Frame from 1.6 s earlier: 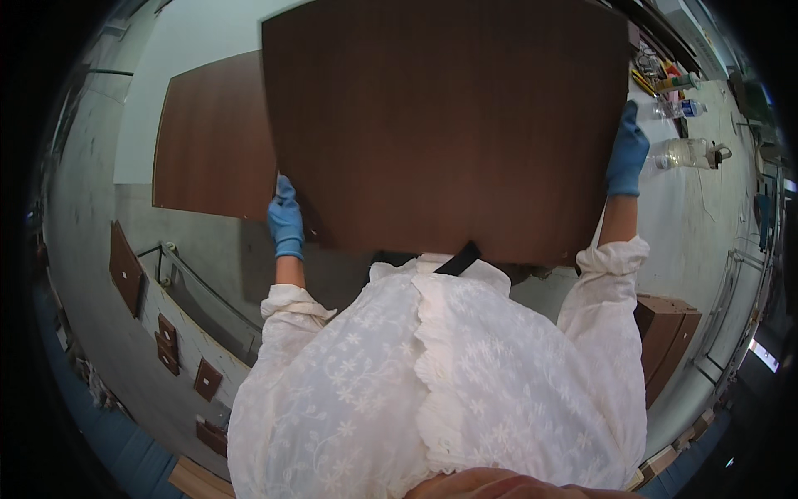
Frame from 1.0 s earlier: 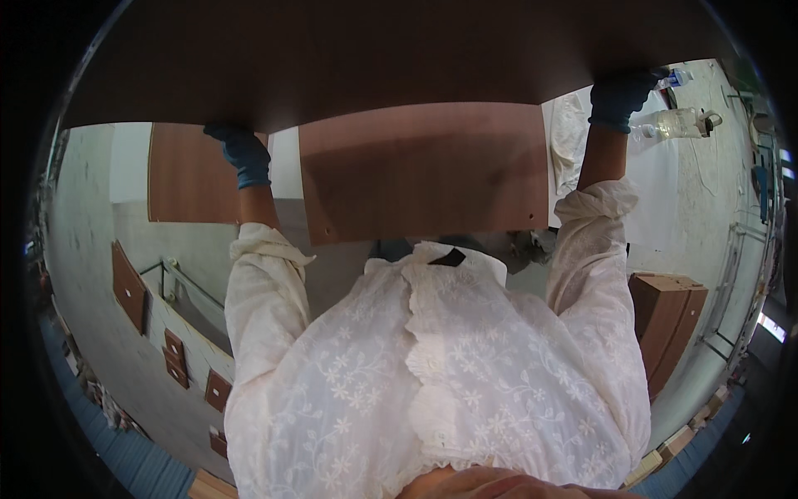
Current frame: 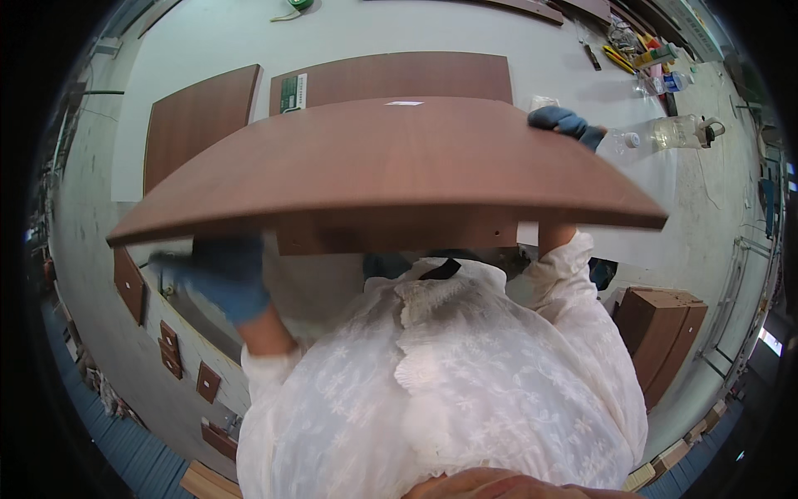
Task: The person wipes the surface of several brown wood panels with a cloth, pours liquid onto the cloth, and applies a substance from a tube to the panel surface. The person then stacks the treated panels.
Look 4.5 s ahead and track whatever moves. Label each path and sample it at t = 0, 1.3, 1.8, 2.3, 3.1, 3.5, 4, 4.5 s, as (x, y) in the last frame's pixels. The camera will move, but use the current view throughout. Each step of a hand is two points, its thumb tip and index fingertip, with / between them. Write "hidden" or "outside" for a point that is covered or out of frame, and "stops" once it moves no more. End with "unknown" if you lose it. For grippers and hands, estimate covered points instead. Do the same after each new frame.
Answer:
brown wood panel with white label: (393, 168) (365, 195) (350, 206) (349, 196) (367, 201) (370, 197) stops
white wiping cloth: (544, 105) (360, 233) (298, 120) (278, 197) (323, 178) (381, 201) (464, 133) (446, 295)
left hand: (160, 264)/(197, 198) (323, 279)/(332, 266) (332, 278)/(337, 269) (336, 278)/(337, 270) (320, 283)/(333, 269) (313, 279)/(330, 269) stops
right hand: (600, 133)/(559, 133) (363, 270)/(347, 248) (273, 145)/(267, 122) (272, 219)/(258, 204) (320, 202)/(307, 183) (377, 227)/(368, 206) (450, 147)/(447, 123) (451, 316)/(438, 303)

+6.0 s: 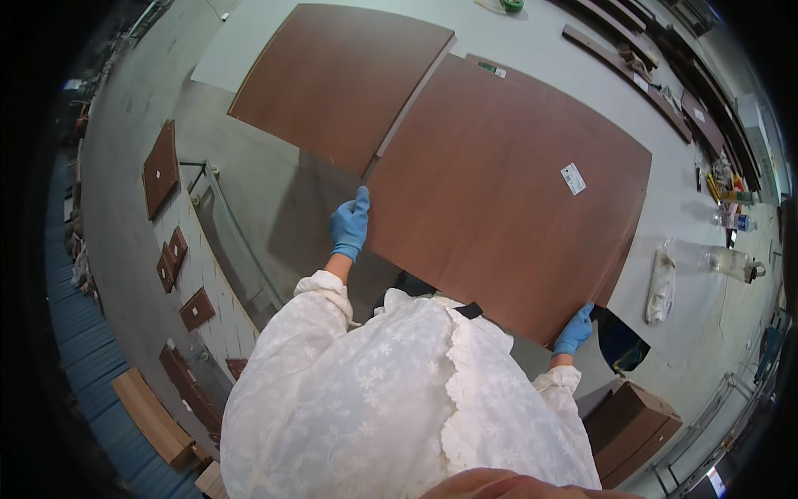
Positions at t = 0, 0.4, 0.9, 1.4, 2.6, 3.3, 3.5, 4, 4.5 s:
brown wood panel with white label: (505, 197) (433, 123) (336, 83) (337, 79) (346, 83) stops
white wiping cloth: (661, 284) (661, 284) (661, 284) (661, 284) (659, 270) (545, 106) (526, 91) (457, 174) (439, 217)
left hand: (365, 190)/(362, 216) (284, 128)/(288, 158) (235, 102)/(236, 127) (237, 99)/(231, 113) (408, 198)/(401, 207) (424, 205)/(419, 214) (426, 207)/(420, 217) (419, 221)/(420, 216) (379, 195)/(417, 201)
right hand: (588, 299)/(576, 305) (552, 221)/(541, 229) (427, 137)/(420, 151) (390, 138)/(405, 158) (662, 272)/(666, 269) (520, 121)/(523, 100) (495, 99)/(502, 80) (441, 201)/(432, 179) (426, 237)/(418, 214)

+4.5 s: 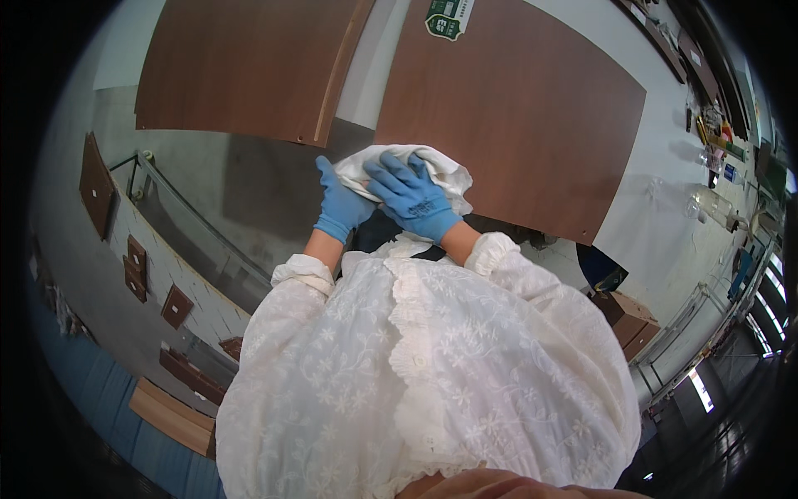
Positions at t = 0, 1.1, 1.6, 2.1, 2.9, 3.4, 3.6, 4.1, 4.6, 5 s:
white wiping cloth: (405, 175) (532, 160) (624, 151) (516, 32) (640, 90) (620, 175) (633, 204) (645, 211) (638, 200) (638, 200)
left hand: (328, 158)/(373, 151) (379, 164)/(379, 157) (384, 163)/(365, 142) (442, 91)/(411, 69) (438, 89)/(412, 66) (440, 86)/(411, 63) (441, 85)/(411, 61) (468, 73)/(444, 42) (543, 57)/(538, 27) (543, 60)/(540, 29)
right hand: (393, 196)/(379, 172) (495, 162)/(516, 145) (601, 125)/(618, 125) (486, 32)/(488, 13) (625, 83)/(632, 75) (609, 182)/(620, 169) (621, 198)/(635, 191) (628, 187)/(646, 183) (667, 113)/(671, 112) (680, 116)/(683, 116)

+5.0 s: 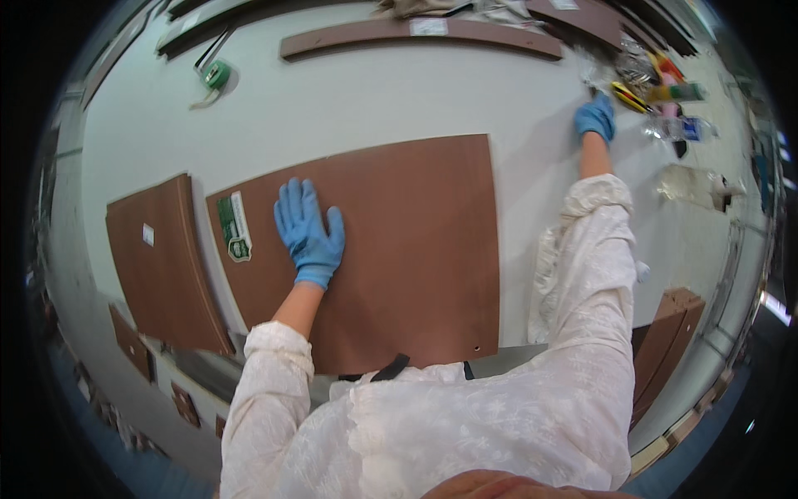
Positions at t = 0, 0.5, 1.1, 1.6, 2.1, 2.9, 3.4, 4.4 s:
brown filler tube with white nozzle: (594, 94) (499, 100) (341, 234) (350, 187) (361, 155) stops
left hand: (333, 210)/(308, 182) (333, 208)/(307, 181) (319, 238)/(326, 230) (315, 192)/(326, 183) (250, 164)/(271, 153) (245, 166)/(261, 150) stops
right hand: (593, 100)/(598, 94) (498, 107)/(496, 93) (350, 230)/(354, 194) (341, 183)/(343, 170) (352, 157)/(354, 147) stops

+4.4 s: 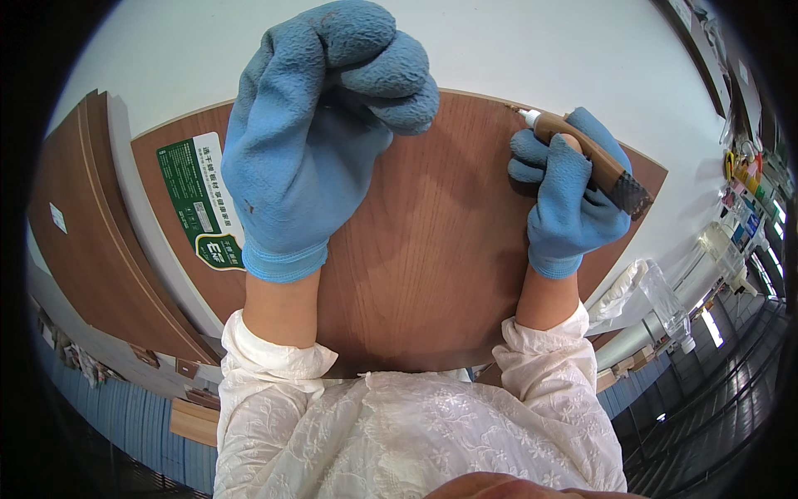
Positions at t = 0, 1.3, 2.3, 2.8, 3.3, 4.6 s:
brown filler tube with white nozzle: (583, 155) (607, 204) (580, 145) (636, 147) (583, 130) (601, 139)
left hand: (249, 73)/(338, 15) (474, 174)/(489, 157) (465, 129)/(475, 126) (434, 128)/(484, 122) (285, 61)/(417, 55) (235, 70)/(399, 27)
right hand: (561, 139)/(567, 107) (614, 220)/(581, 137) (613, 169)/(635, 134) (599, 111)/(629, 85) (555, 123)/(562, 95) (580, 135)/(583, 100)

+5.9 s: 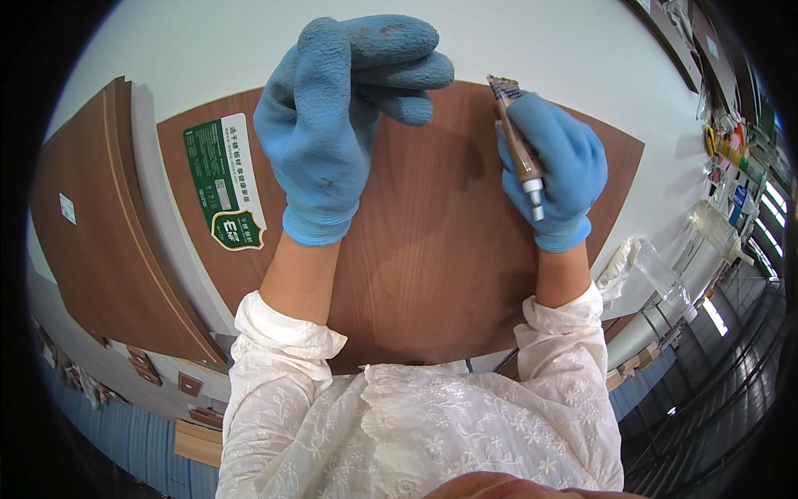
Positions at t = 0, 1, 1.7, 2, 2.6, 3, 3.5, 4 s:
brown filler tube with white nozzle: (517, 143) (538, 65) (534, 64) (548, 70) (569, 105) (556, 103) (501, 147) (563, 120)
right hand: (515, 125)/(512, 97) (533, 59)/(512, 65) (528, 54)/(515, 69) (536, 65)/(521, 68) (559, 98)/(551, 84) (544, 86)/(539, 70) (501, 141)/(500, 112) (533, 107)/(541, 83)

